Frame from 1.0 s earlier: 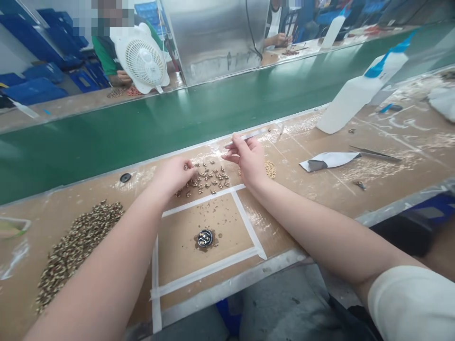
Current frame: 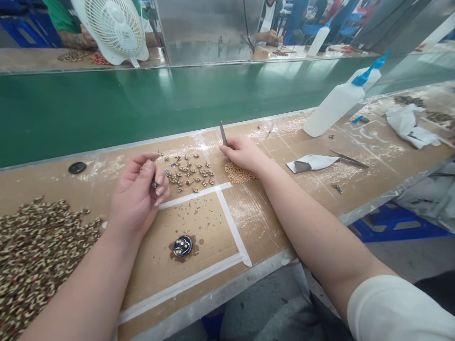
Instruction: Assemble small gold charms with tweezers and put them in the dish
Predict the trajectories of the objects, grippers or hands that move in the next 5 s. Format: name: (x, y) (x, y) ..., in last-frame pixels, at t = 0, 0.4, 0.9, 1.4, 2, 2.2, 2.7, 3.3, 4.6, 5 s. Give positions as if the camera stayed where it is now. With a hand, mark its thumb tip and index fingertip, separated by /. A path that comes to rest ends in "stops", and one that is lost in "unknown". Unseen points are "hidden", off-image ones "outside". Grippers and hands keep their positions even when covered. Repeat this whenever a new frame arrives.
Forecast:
metal tweezers: (225, 140) (225, 139) (225, 139) (224, 136) (210, 154) (202, 151) (210, 151) (181, 213) (211, 150) (204, 155)
small gold charm: (154, 183) hidden hidden hidden (179, 174) (180, 177) (183, 181) hidden (167, 171) (167, 172)
left hand: (160, 160)/(158, 158) (171, 165)/(170, 176) (172, 166)/(170, 178) (176, 167)/(174, 181) (178, 170)/(179, 189) (176, 175)/(179, 193) (180, 176)/(184, 195) (171, 161)/(173, 160) (164, 167)/(171, 165) (169, 169)/(173, 176)
right hand: (220, 147)/(230, 155) (220, 147)/(230, 154) (220, 147)/(231, 154) (216, 143)/(225, 154) (186, 162)/(187, 169) (191, 149)/(189, 164) (188, 160)/(191, 171) (171, 243)/(183, 242) (207, 140)/(205, 154) (197, 147)/(198, 163)

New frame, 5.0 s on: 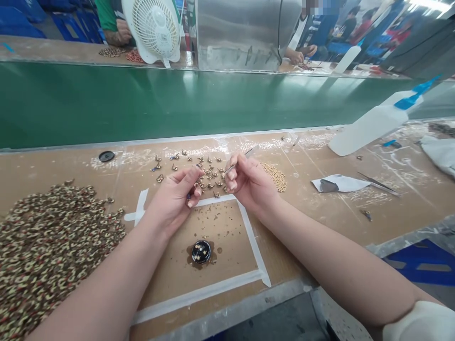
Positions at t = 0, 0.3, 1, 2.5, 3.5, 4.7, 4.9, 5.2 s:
metal tweezers: (240, 160) (234, 165) (239, 162) (243, 156) (240, 152) (258, 144) (258, 142) (257, 158)
small gold charm: (200, 171) (213, 178) (212, 175) (219, 175) hidden hidden hidden hidden
left hand: (207, 170)/(202, 176) (218, 174)/(212, 181) (220, 172)/(220, 179) (219, 178)/(221, 189) (190, 161)/(195, 180) (207, 172)/(209, 163) (209, 181)/(212, 182) (212, 175)/(217, 187)
right hand: (238, 151)/(231, 166) (233, 158)/(224, 172) (241, 147)/(233, 160) (230, 152)/(227, 165) (227, 152)/(228, 168) (251, 150)/(263, 159) (249, 147)/(257, 159) (234, 161)/(230, 172)

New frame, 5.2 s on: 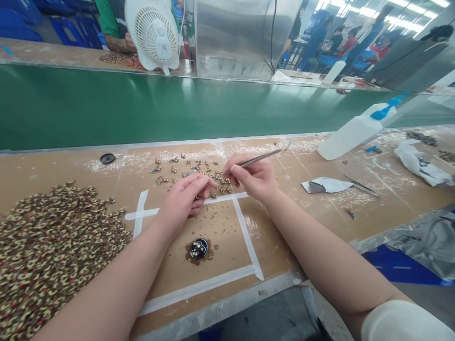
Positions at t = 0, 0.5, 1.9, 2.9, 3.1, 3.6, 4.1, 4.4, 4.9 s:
metal tweezers: (250, 161) (242, 170) (225, 200) (215, 229) (215, 226) (236, 162) (237, 160) (232, 163) (239, 160)
left hand: (210, 177)/(214, 188) (215, 176)/(208, 190) (208, 174)/(213, 168) (209, 173)/(210, 175) (209, 173)/(212, 177) (217, 182)/(217, 179) (214, 179)/(211, 176) (211, 178)/(212, 176) (216, 182)/(211, 180)
right hand: (230, 164)/(226, 173) (220, 180)/(218, 182) (209, 227)/(210, 228) (202, 255)/(204, 257) (203, 253)/(206, 253) (229, 156)/(228, 169) (230, 153)/(230, 164) (229, 152)/(230, 163) (226, 156)/(224, 167)

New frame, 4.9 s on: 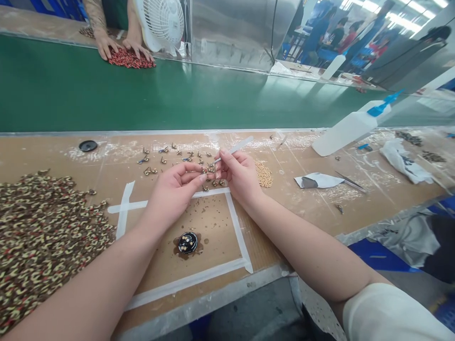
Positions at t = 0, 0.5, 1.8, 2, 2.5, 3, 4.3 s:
metal tweezers: (232, 152) (231, 151) (244, 139) (250, 137) (250, 141) (245, 153) (232, 155)
small gold charm: hidden hidden (177, 169) (181, 167) (182, 170) hidden (210, 187)
left hand: (208, 175)/(202, 172) (207, 174)/(200, 174) (184, 177)/(180, 153) (187, 171)/(185, 158) (185, 169)/(190, 157) (204, 172)/(213, 176) (213, 184)/(218, 196)
right hand: (218, 147)/(217, 159) (217, 148)/(215, 160) (229, 139)/(230, 156) (240, 139)/(244, 153) (243, 145)/(249, 156) (223, 157)/(217, 166) (222, 159)/(215, 175)

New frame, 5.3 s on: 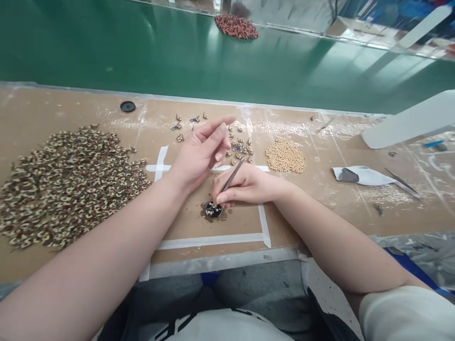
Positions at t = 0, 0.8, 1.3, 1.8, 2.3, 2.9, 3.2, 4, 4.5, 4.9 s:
metal tweezers: (230, 180) (226, 181) (269, 122) (271, 123) (270, 124) (267, 126) (271, 122) (223, 170) (218, 181) (218, 182)
small gold charm: hidden hidden (234, 133) (233, 136) (232, 132) (229, 131) (227, 126) (206, 118) (209, 120) (210, 121)
left hand: (230, 122)/(233, 121) (234, 126)/(233, 132) (238, 138)/(235, 130) (237, 139)/(232, 134) (237, 136)/(229, 133) (235, 136)/(228, 132) (232, 133)/(223, 129) (212, 121)/(201, 115) (215, 118)/(207, 117) (215, 124)/(207, 118)
right hand: (215, 205)/(218, 207) (212, 206)/(217, 209) (266, 109)/(255, 129) (259, 113)/(249, 127) (255, 116)/(245, 128) (252, 118)/(242, 130) (258, 115)/(246, 126) (208, 187)/(210, 186) (201, 206)/(205, 203) (201, 207)/(205, 205)

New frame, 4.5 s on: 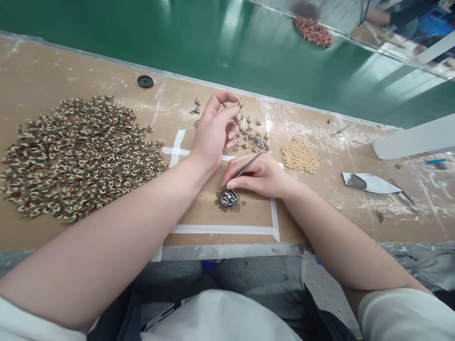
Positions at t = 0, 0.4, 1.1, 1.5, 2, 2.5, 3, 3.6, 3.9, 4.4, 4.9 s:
metal tweezers: (243, 169) (243, 170) (248, 164) (243, 167) (243, 166) (242, 167) (237, 161) (237, 162) (238, 162) (236, 162) (239, 160)
small gold charm: (240, 104) (240, 105) (244, 104) (244, 104) (245, 105) (245, 105) (245, 106) (246, 107) stops
left hand: (248, 103)/(237, 100) (245, 109)/(237, 101) (249, 108)/(250, 101) (246, 110)/(250, 100) (244, 110)/(251, 99) (246, 110)/(251, 101) (248, 110)/(253, 103) (245, 112)/(253, 104) (247, 113)/(257, 103) (246, 113)/(257, 103) (246, 109)/(257, 104)
right hand: (225, 191)/(224, 190) (226, 192)/(225, 192) (233, 182)/(232, 183) (229, 184)/(230, 185) (228, 186)/(231, 187) (227, 184)/(230, 185) (222, 179)/(231, 183) (221, 179)/(233, 184) (223, 181)/(230, 184) (219, 181)/(230, 185) (225, 175)/(234, 181)

